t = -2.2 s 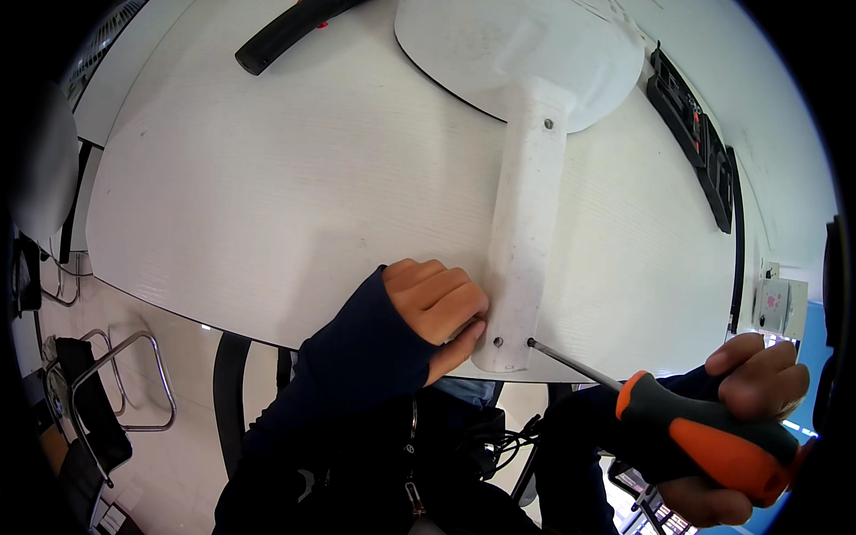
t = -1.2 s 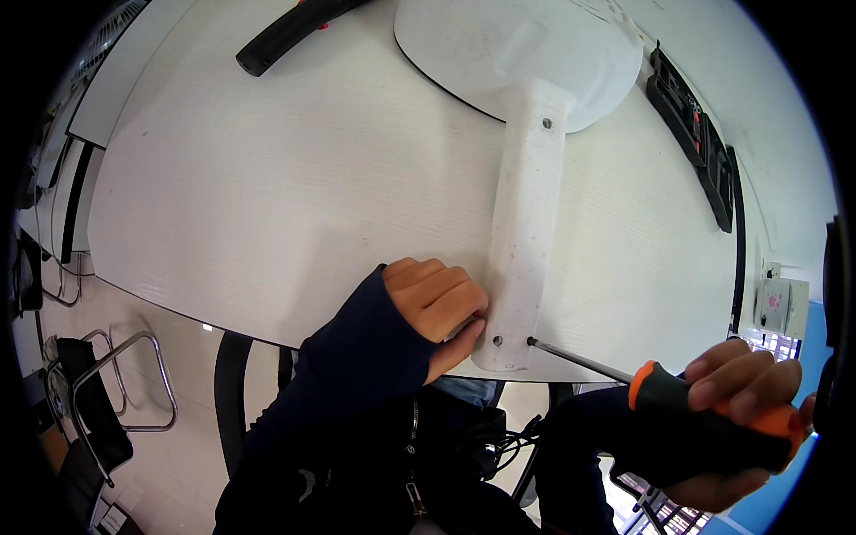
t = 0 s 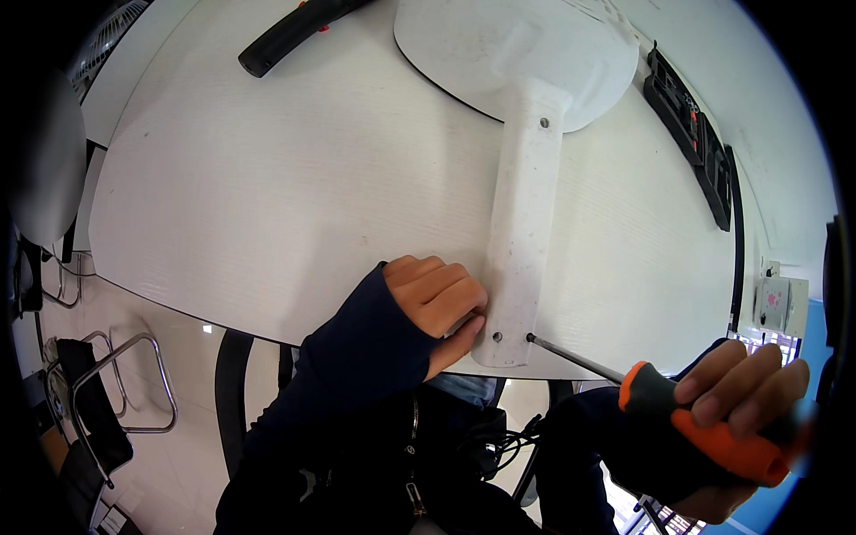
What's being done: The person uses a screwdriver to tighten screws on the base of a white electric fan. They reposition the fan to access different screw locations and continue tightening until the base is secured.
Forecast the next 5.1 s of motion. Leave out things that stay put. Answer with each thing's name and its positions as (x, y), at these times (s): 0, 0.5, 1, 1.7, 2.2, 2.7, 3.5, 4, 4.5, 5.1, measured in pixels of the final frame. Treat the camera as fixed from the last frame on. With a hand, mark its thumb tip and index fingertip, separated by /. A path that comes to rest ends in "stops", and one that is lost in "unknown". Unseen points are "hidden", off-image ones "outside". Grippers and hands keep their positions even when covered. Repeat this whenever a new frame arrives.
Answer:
orange and black screwdriver: (679, 415) (662, 434) (646, 439) (662, 432) (660, 427) (666, 420) (671, 424) (670, 412) (670, 406) (674, 413)

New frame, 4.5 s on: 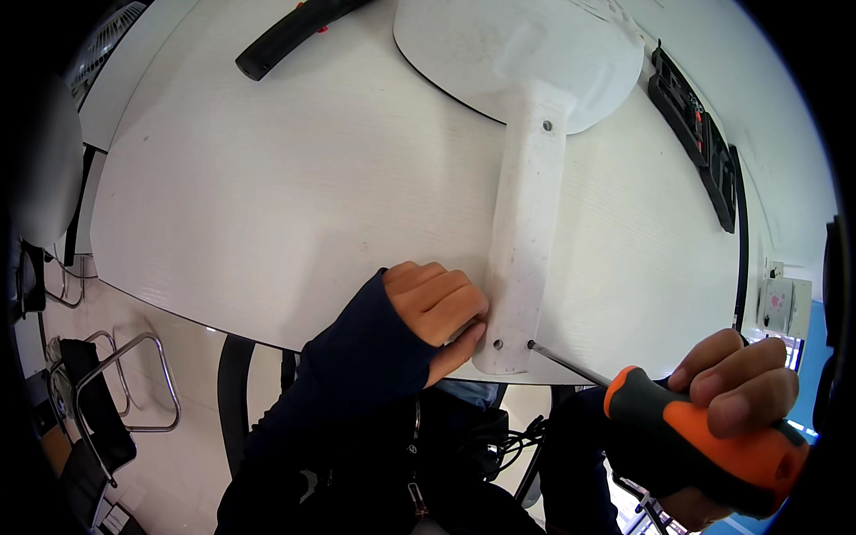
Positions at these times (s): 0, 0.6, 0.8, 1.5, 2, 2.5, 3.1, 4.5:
orange and black screwdriver: (669, 421) (673, 428) (668, 436) (654, 433) (658, 426) (664, 426) (678, 415) (677, 419)
right hand: (648, 467)/(713, 417) (654, 511)/(728, 423) (697, 528)/(727, 468) (658, 501)/(699, 462) (676, 527)/(722, 470) unknown

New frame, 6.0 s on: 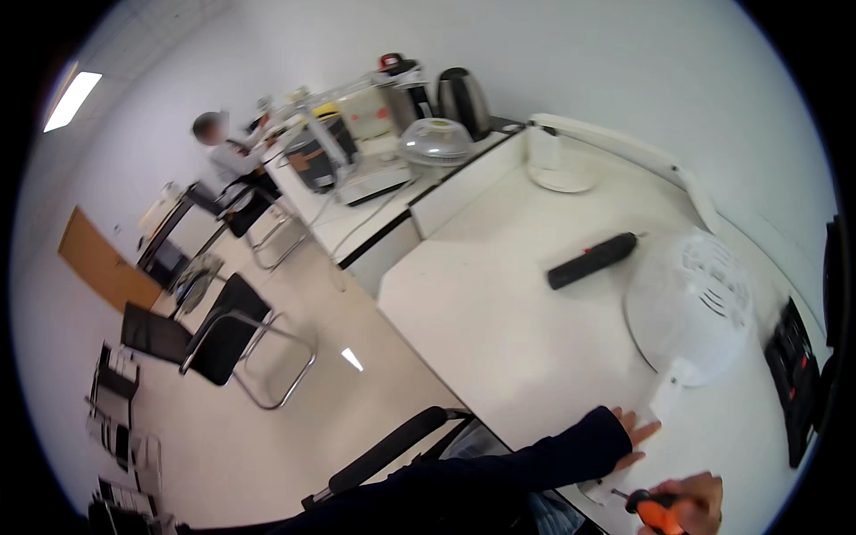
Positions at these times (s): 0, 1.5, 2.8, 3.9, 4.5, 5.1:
orange and black screwdriver: (651, 510) (740, 502) hidden (797, 396) (785, 412) (790, 387)
white round fan base with handle: (689, 317) (690, 317) (660, 359) (675, 389) stops
left hand: (634, 455)/(655, 418) (632, 430)/(662, 384) (512, 410)/(553, 352) (549, 405)/(564, 393) (560, 419)/(561, 414) (562, 422)/(564, 416)

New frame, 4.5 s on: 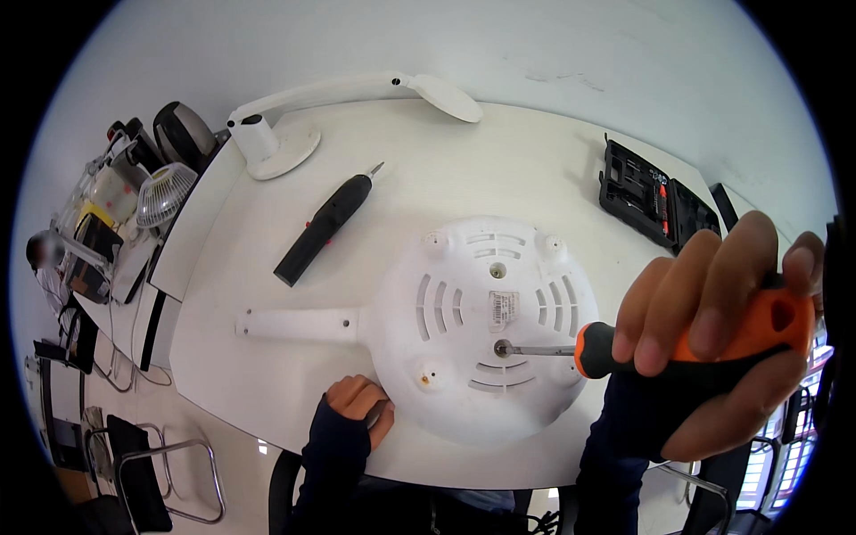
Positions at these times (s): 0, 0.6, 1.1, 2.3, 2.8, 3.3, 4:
orange and black screwdriver: (666, 342) (659, 277) (649, 242) (634, 245) (620, 240) (616, 238) (616, 233)
right hand: (731, 414)/(789, 221) (746, 355)/(708, 82) (779, 226)/(649, 77) (609, 255)/(716, 93) (602, 263)/(726, 85) (607, 280)/(739, 103) (607, 278)/(757, 115)

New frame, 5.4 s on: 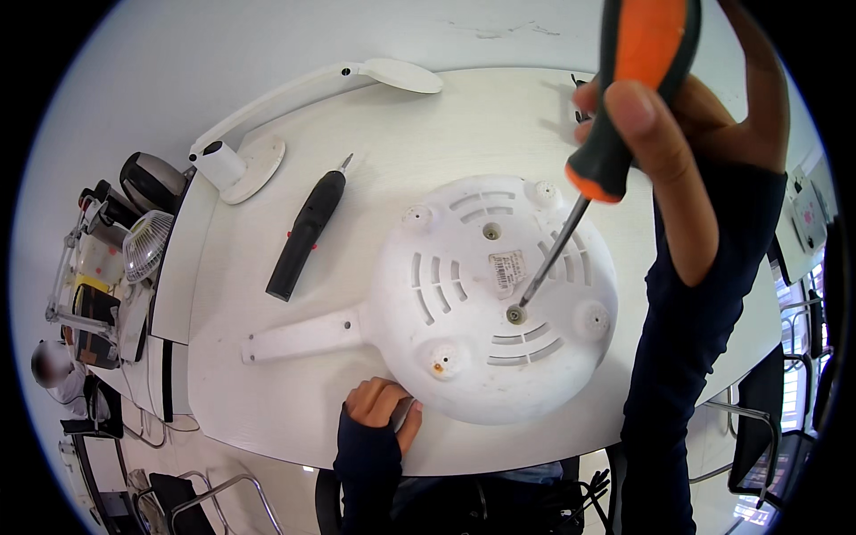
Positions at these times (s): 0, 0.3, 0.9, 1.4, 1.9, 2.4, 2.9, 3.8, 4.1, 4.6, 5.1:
orange and black screwdriver: (621, 118) (607, 88) (576, 87) (575, 88) (544, 74) (554, 70) (559, 74) (569, 78) (557, 69) (561, 73) (557, 77)

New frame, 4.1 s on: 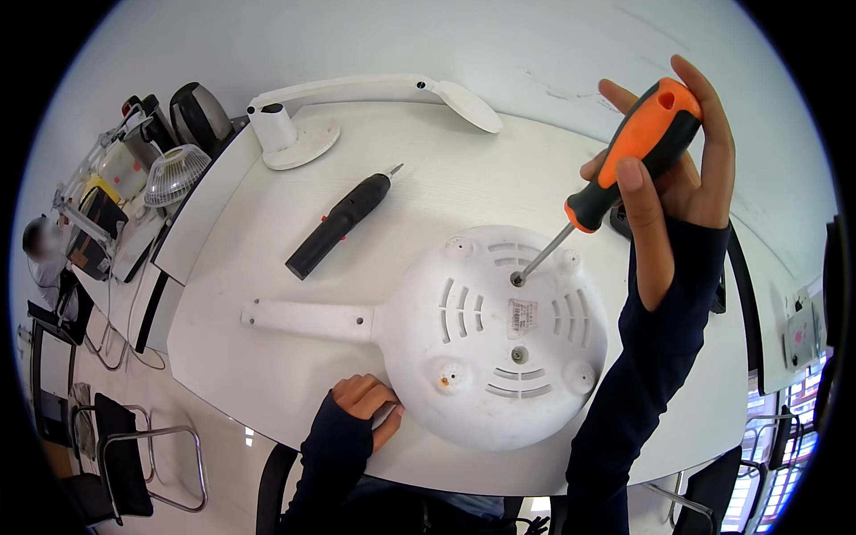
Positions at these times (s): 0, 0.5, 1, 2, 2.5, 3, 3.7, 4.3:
orange and black screwdriver: (621, 169) (621, 171) (618, 175) (619, 172) (623, 175) (629, 180) (632, 196) (627, 179)
right hand: (617, 146)/(680, 68) (605, 156)/(680, 69) (606, 162)/(699, 93) (604, 160)/(697, 75) (602, 165)/(703, 80) (602, 157)/(702, 83) (620, 177)/(696, 81) (610, 168)/(703, 81)

